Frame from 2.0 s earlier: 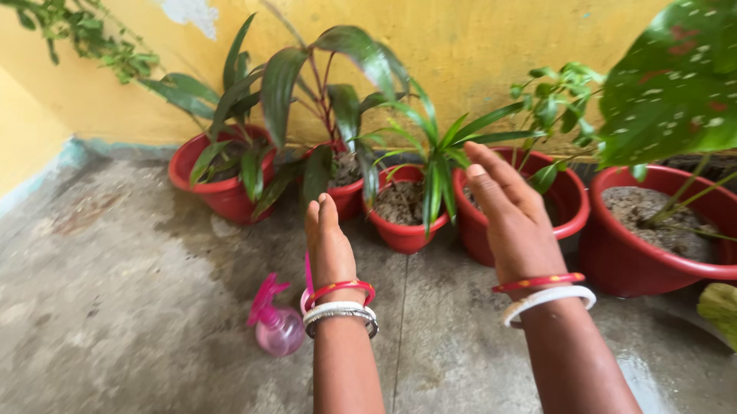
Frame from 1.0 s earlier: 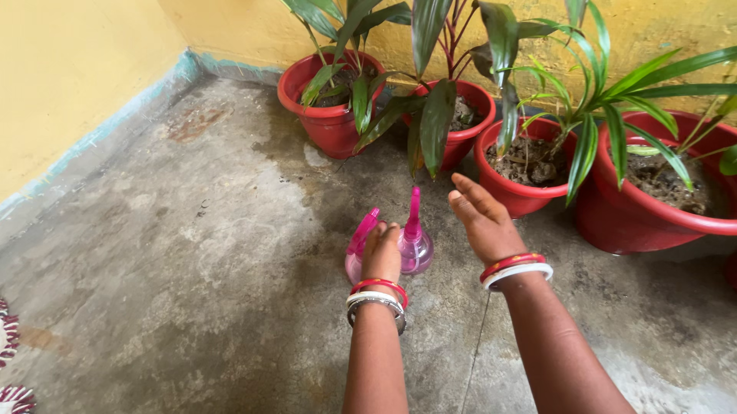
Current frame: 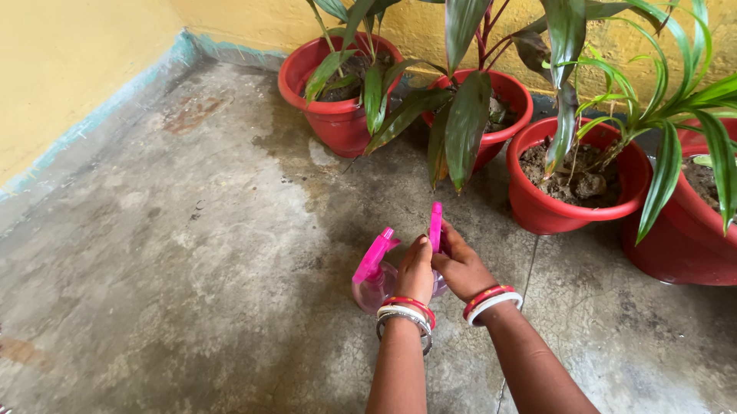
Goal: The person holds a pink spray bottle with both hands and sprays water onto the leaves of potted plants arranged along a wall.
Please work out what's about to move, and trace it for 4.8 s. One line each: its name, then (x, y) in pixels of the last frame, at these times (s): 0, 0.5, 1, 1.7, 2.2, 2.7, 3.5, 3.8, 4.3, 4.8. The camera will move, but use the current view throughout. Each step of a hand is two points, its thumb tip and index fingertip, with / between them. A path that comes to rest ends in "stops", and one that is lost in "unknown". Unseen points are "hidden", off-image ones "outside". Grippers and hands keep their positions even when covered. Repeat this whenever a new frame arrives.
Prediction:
pink spray bottle: (436, 255) (441, 252) (551, 212) outside hidden outside hidden outside hidden outside
left hand: (423, 239)/(425, 234) (427, 234)/(427, 227) (480, 177)/(480, 184) outside outside outside outside outside outside outside
right hand: (429, 255)/(434, 219) (428, 263)/(433, 218) (498, 219)/(501, 165) outside outside outside outside outside outside outside

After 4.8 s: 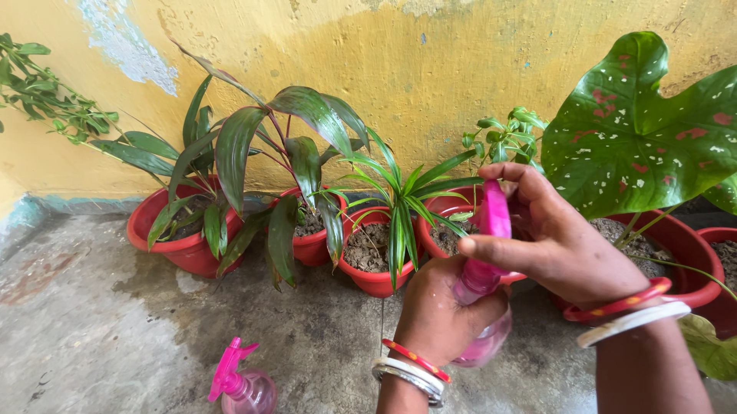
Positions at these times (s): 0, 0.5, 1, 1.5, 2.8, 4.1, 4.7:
pink spray bottle: (484, 276) (482, 282) (480, 274) (466, 266) (432, 273) (460, 237) (456, 266)
left hand: (507, 294)/(495, 276) (507, 306)/(501, 285) (508, 276)/(490, 263) (488, 275)/(473, 267) (450, 272)/(442, 257) (464, 256)/(452, 247) (477, 284)/(458, 275)
right hand: (470, 248)/(481, 175) (481, 276)/(483, 154) (464, 232)/(471, 161) (438, 255)/(444, 179) (413, 269)/(417, 199) (418, 210)/(422, 195) (414, 256)/(423, 206)

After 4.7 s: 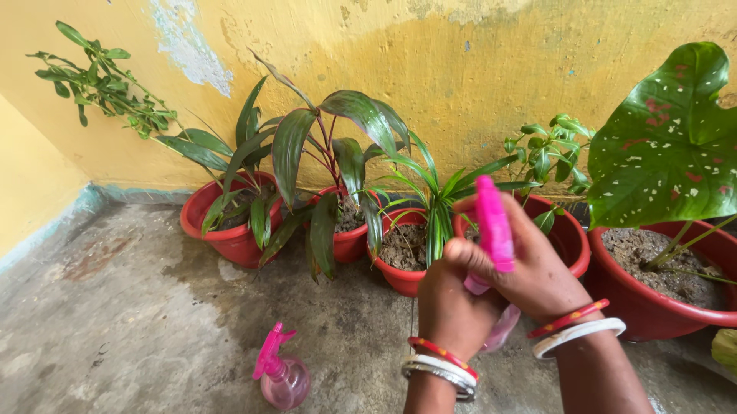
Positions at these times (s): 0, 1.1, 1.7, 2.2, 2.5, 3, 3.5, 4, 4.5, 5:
pink spray bottle: (493, 265) (482, 259) (480, 257) (485, 253) (484, 244) (473, 255) (464, 267) (460, 254) (470, 238) (459, 274)
left hand: (513, 283)/(494, 273) (519, 240)/(489, 185) (507, 260)/(458, 175) (520, 285)/(507, 248) (503, 263)/(480, 245) (501, 275)/(488, 255) (486, 274)/(481, 249) (482, 250)/(418, 201) (494, 232)/(470, 171) (482, 262)/(459, 206)
right hand: (454, 251)/(463, 205) (487, 288)/(474, 189) (478, 248)/(478, 233) (470, 235)/(475, 211) (460, 226)/(480, 214) (445, 250)/(483, 178) (436, 250)/(446, 190) (434, 223)/(448, 180) (448, 200)/(444, 174) (433, 238)/(436, 198)

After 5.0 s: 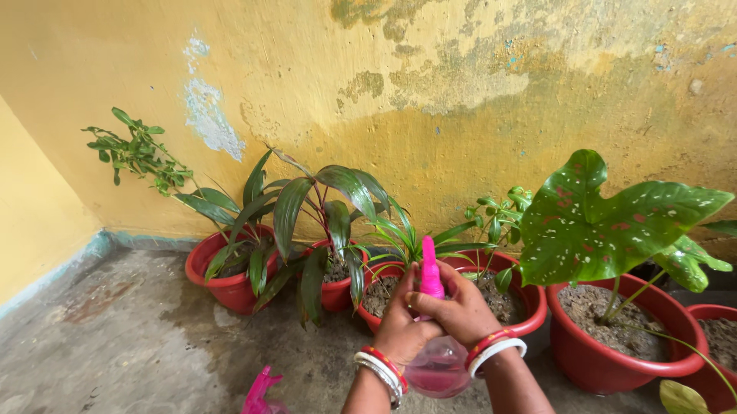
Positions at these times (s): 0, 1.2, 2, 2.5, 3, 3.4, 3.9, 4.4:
pink spray bottle: (435, 331) (447, 338) (448, 343) (445, 343) (440, 339) stops
left hand: (454, 321)/(435, 269) (462, 327)/(444, 280) (467, 330)/(444, 284) (464, 331)/(445, 285) (457, 331)/(431, 282) (446, 311)/(425, 274) (456, 301)/(442, 290) (454, 301)/(443, 284)
right hand: (412, 298)/(416, 261) (429, 301)/(428, 292) (428, 306)/(427, 288) (424, 306)/(422, 292) (421, 303)/(427, 270) (422, 298)/(421, 276) (427, 294)/(426, 292) (427, 293)/(428, 281)

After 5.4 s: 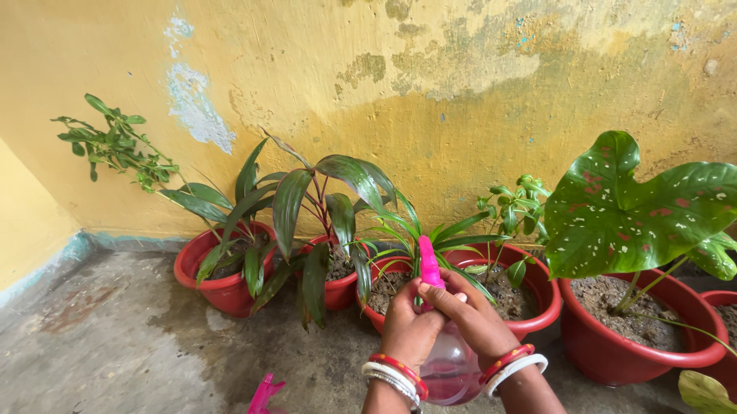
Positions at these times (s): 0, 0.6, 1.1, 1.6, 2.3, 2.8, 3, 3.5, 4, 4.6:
pink spray bottle: (442, 334) (451, 339) (447, 340) (398, 338) (371, 325) (363, 318) (361, 321) (353, 293) (338, 250) (366, 250)
left hand: (459, 298)/(448, 284) (465, 305)/(458, 293) (456, 302)/(445, 292) (408, 295)/(397, 287) (385, 281)/(371, 273) (379, 277)/(363, 267) (375, 278)/(359, 267) (356, 256)/(349, 242) (334, 211)/(338, 205) (366, 217)/(362, 214)
right hand: (428, 288)/(420, 275) (440, 293)/(430, 286) (433, 291)/(424, 285) (381, 291)/(372, 288) (352, 280)/(347, 269) (343, 276)/(337, 262) (341, 280)/(335, 259) (327, 247)/(317, 247) (316, 193)/(306, 193) (348, 199)/(341, 204)

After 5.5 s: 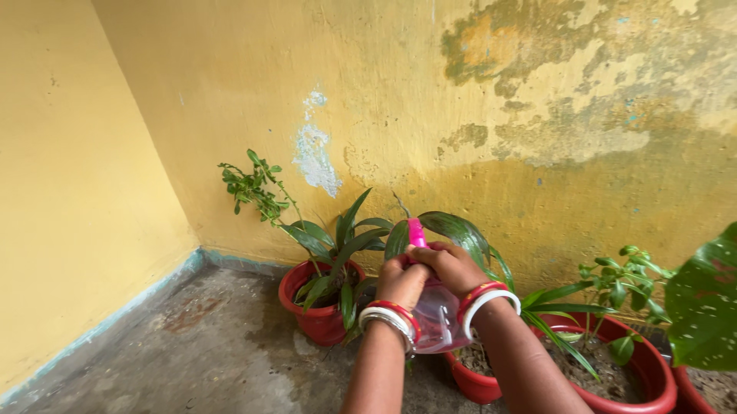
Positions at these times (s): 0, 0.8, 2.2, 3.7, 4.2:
pink spray bottle: (431, 301) (440, 295) (348, 307) (350, 296) (353, 293)
left hand: (428, 263)/(432, 259) (433, 256)/(438, 252) (344, 270)/(347, 264) (349, 255)/(345, 246) (353, 256)/(349, 246)
right hand: (414, 248)/(407, 252) (423, 240)/(415, 245) (329, 255)/(324, 263) (330, 245)/(324, 247) (334, 241)/(327, 242)

